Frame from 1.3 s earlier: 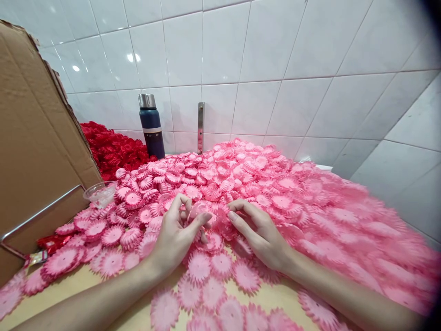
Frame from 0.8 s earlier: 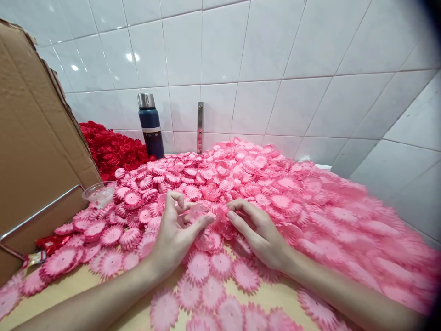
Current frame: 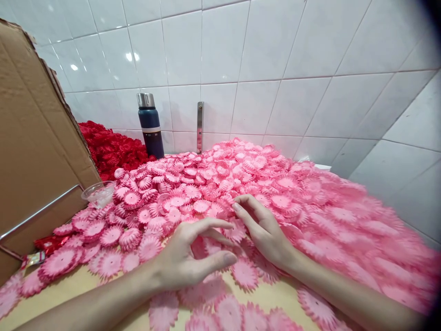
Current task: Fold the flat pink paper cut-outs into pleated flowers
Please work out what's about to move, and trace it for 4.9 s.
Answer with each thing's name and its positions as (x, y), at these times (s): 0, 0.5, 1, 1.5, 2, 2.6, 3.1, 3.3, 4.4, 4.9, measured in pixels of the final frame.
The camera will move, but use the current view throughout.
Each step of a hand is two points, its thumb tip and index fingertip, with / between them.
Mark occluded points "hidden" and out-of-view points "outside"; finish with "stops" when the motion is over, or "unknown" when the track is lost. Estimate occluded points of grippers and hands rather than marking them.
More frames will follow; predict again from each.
pink paper flower cut-out: (228, 209) (226, 215) (219, 218) (240, 195) (219, 219) (218, 217) (233, 204) (232, 202) (218, 216) (222, 213)
left hand: (235, 257)/(235, 224) (218, 227)/(219, 215) (225, 229)/(219, 239) (215, 227)/(209, 252) (228, 234)/(218, 237) (218, 227)/(221, 236) (198, 227)/(194, 238) (201, 228)/(196, 238) (214, 222)/(217, 232) (212, 218)/(213, 229)
right hand: (235, 205)/(232, 209) (234, 207)/(231, 211) (228, 222)/(225, 224) (244, 195)/(243, 201) (228, 224)/(225, 228) (224, 227)/(223, 230) (241, 202)/(239, 210) (239, 202)/(239, 208) (230, 221)/(223, 225) (232, 211)/(229, 218)

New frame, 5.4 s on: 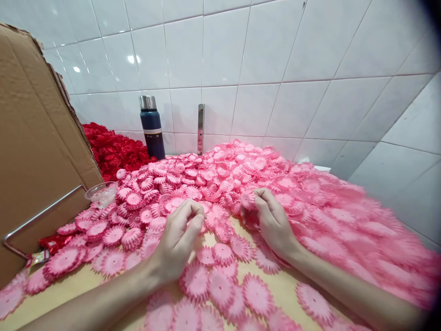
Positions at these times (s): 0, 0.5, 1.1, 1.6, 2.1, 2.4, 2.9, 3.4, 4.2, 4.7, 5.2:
pink paper flower cut-out: (248, 200) (221, 221) (227, 206) (218, 222) stops
left hand: (203, 213)/(204, 227) (215, 222)/(216, 230) (201, 230)/(197, 232) (222, 230)/(215, 234) (220, 229)/(216, 234) (218, 227)/(219, 232) (214, 226)/(218, 233) (222, 230)/(220, 235) (221, 229)/(223, 235) (213, 229)/(216, 238) (211, 232)/(213, 231)
right hand: (250, 198)/(248, 210) (230, 227)/(225, 227) (235, 209)/(234, 216) (227, 230)/(224, 234) (227, 234)/(222, 239) (228, 230)/(224, 235) (227, 229)/(221, 233) (229, 230)/(222, 233) (230, 228)/(222, 230) (233, 219)/(229, 222) (229, 226)/(224, 227)

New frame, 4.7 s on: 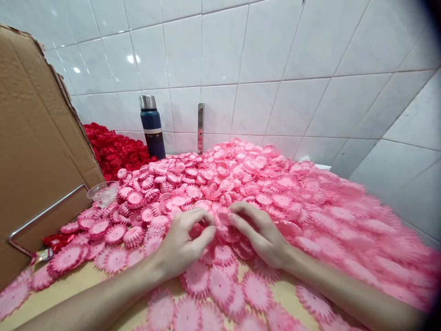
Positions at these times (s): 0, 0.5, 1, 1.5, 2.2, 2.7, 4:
left hand: (213, 226)/(216, 235) (211, 229)/(213, 228) (211, 216)/(207, 216) (209, 206)/(211, 205) (255, 252)/(232, 238) (302, 302)/(259, 274) unknown
right hand: (232, 216)/(228, 220) (229, 223)/(224, 225) (231, 209)/(228, 213) (241, 164)/(240, 173) (308, 296)/(341, 313) (287, 305)/(287, 317) (318, 224)/(347, 227)

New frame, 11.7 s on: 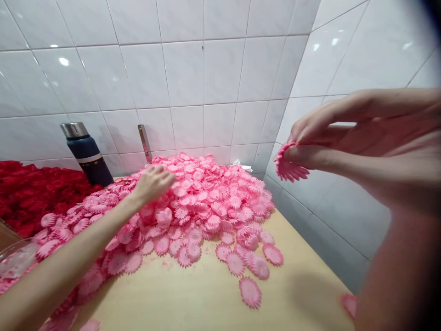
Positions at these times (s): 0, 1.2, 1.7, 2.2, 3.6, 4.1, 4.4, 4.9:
pink paper flower cut-out: (350, 305) (350, 305) (333, 299) hidden hidden hidden hidden hidden
pink paper flower cut-out: hidden hidden hidden hidden (203, 247) (203, 247) (203, 247) (269, 275)
left hand: (174, 181)/(178, 183) (203, 178)/(208, 163) outside (186, 179)/(196, 171) (183, 218)/(187, 216) (178, 215)/(181, 213) (177, 215)/(179, 217) (273, 261)/(278, 271)

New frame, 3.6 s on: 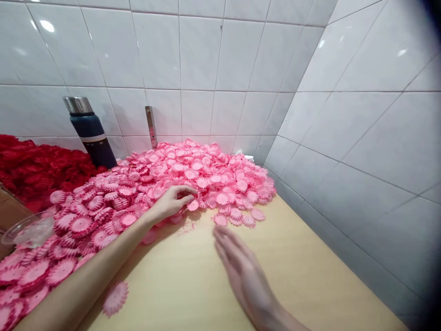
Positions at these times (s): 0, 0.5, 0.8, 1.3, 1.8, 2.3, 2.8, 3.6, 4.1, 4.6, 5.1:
pink paper flower cut-out: (220, 220) (220, 220) (220, 220) (278, 242) hidden hidden hidden hidden hidden hidden hidden
left hand: (198, 196)/(199, 195) (193, 193)/(195, 193) (195, 193)/(195, 195) (282, 230)/(288, 237) (230, 193)/(232, 196) (227, 190)/(228, 193) (233, 187)/(233, 190) (232, 192)/(233, 193) (220, 207)/(217, 208) (219, 212)/(217, 210) (224, 218)/(220, 216)
right hand: (228, 235)/(221, 225) (190, 256)/(179, 248) (276, 254)/(262, 246) (243, 282)/(232, 283) (236, 231)/(230, 224) (316, 222)/(309, 215) (378, 222)/(384, 213) (324, 178)/(319, 174) (273, 169)/(266, 179) (227, 215)/(222, 214) (224, 223)/(228, 218)

